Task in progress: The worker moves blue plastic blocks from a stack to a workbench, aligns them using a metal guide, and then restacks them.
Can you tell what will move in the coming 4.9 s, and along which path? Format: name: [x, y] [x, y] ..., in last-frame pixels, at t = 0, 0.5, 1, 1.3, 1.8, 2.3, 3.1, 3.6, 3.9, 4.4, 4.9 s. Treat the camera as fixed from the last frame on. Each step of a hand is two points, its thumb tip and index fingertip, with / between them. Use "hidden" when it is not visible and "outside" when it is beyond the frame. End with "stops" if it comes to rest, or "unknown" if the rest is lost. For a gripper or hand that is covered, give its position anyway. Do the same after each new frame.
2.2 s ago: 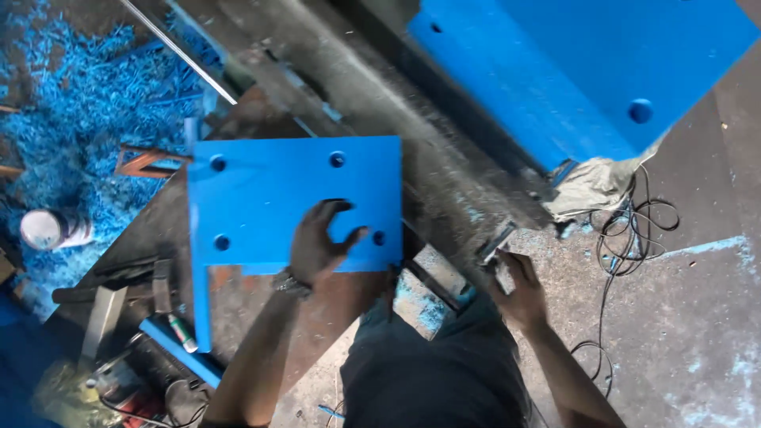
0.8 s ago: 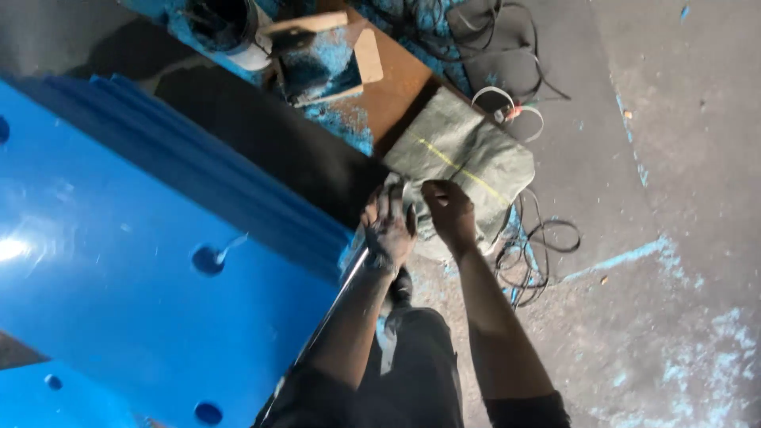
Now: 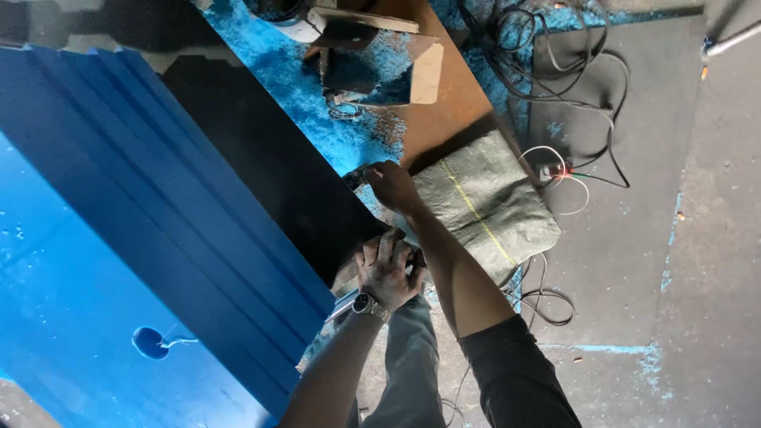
left hand: [418, 258]/[407, 256] [418, 239]/[406, 236] [441, 310]/[445, 290] outside outside outside outside outside outside outside outside
right hand: [365, 170]/[368, 171] [368, 164]/[363, 164] [476, 285]/[477, 276] [382, 382]/[389, 369] outside outside outside outside outside outside outside

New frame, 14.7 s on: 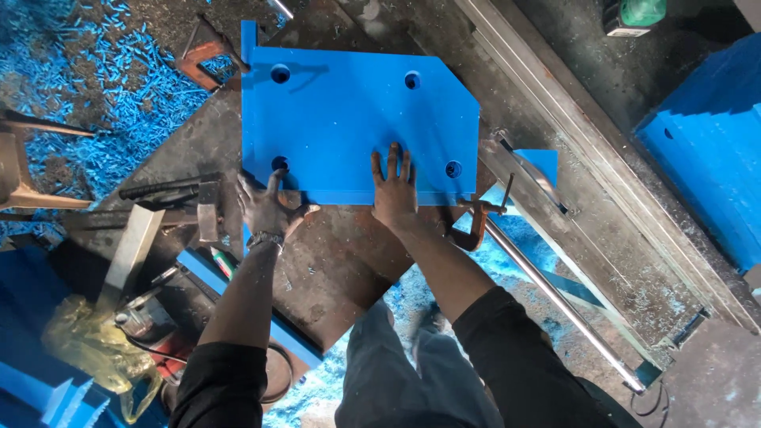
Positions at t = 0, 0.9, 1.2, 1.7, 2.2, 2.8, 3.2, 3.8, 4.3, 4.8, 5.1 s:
long blue plastic strip: [226, 289] [256, 286] [276, 305] [502, 385] [692, 247] [616, 206] [610, 199] [608, 201] [622, 195] [613, 200] [633, 197]
small triangular blue plastic offcut: [542, 163] [542, 163] [542, 163] [542, 163] [542, 163] [542, 163] [542, 163] [542, 163] [542, 163] [563, 192] [562, 181]
rusty metal sliding saw table: [317, 257] [311, 270] stops
left hand: [312, 207]/[279, 170] [291, 357]/[286, 359] [286, 338]/[286, 335] [437, 358]/[429, 365] [435, 318]/[444, 310] [367, 291]/[373, 287] stops
right hand: [373, 208]/[375, 154] [306, 335]/[303, 314] [335, 351]/[328, 320] outside/[598, 420] [688, 257]/[708, 234] [617, 225]/[619, 203] [611, 221]/[611, 194] [610, 222]/[610, 197] [620, 213]/[621, 187] [612, 220]/[613, 197] [629, 212]/[635, 190]

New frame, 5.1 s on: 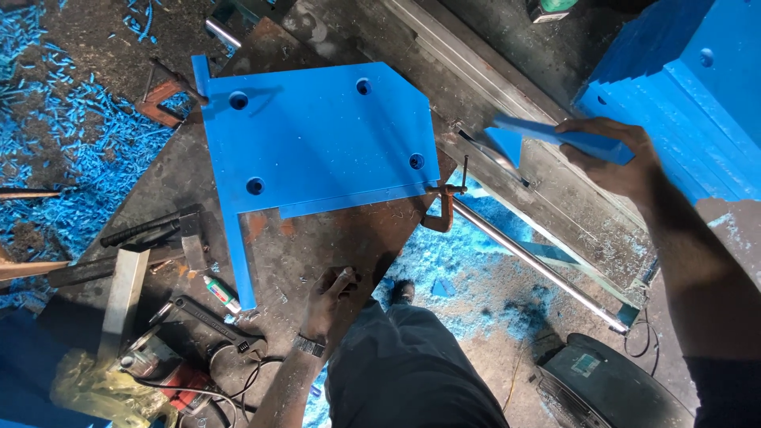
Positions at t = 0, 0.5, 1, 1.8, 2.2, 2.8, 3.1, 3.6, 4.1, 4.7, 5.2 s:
long blue plastic strip: [559, 137] [568, 145] [566, 150] [639, 204] outside [419, 326] [264, 283] [210, 273] [224, 273] stops
small triangular blue plastic offcut: [507, 143] [511, 143] [521, 139] [603, 217] [595, 336] stops
left hand: [347, 273]/[354, 274] [347, 269]/[352, 270] [347, 268]/[352, 266] [342, 268]/[347, 262] [342, 261]/[348, 257] [415, 340]/[407, 303] [291, 311]/[269, 306] [236, 274]/[219, 284] [307, 291]/[284, 275] [484, 314]/[480, 301] [611, 355]/[609, 340]
right hand: [562, 154]/[562, 133] [564, 164]/[563, 142] [567, 170]/[561, 146] [638, 212]/[637, 198] [760, 311]/outside [451, 312]/[440, 293] [383, 311]/[384, 296] [386, 307]/[392, 302] [420, 318]/[426, 316] [506, 344]/[503, 341] [580, 343]/[573, 343]

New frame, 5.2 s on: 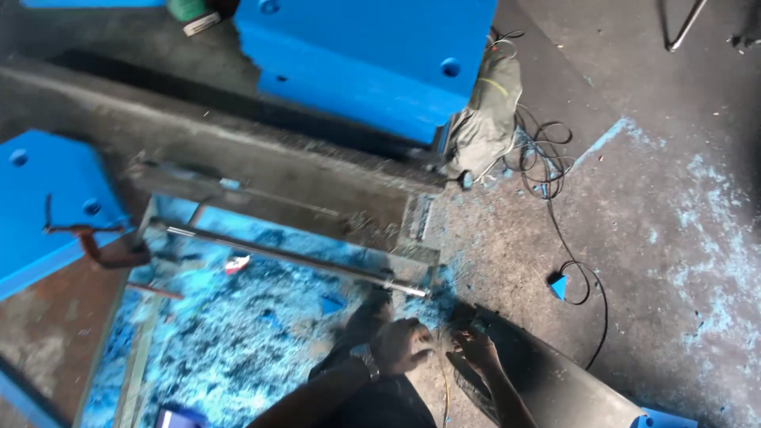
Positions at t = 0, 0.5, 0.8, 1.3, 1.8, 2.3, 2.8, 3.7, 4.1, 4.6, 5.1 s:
left hand: [427, 350]/[425, 333] [462, 206]/[459, 196] [493, 88]/[483, 79] [470, 17]/outside outside outside [466, 33]/[448, 17] [526, 196]/[513, 203] [432, 283]/[424, 286] [349, 336]/[349, 340] [222, 415]/[230, 407]
right hand: [456, 332]/[455, 333] [491, 206]/[489, 211] [501, 93]/[500, 97] outside [405, 4]/[403, 16] [405, 23]/[407, 26] outside [548, 159]/[536, 159] [471, 235]/[461, 228] [375, 275]/[376, 265] [286, 324]/[295, 311]

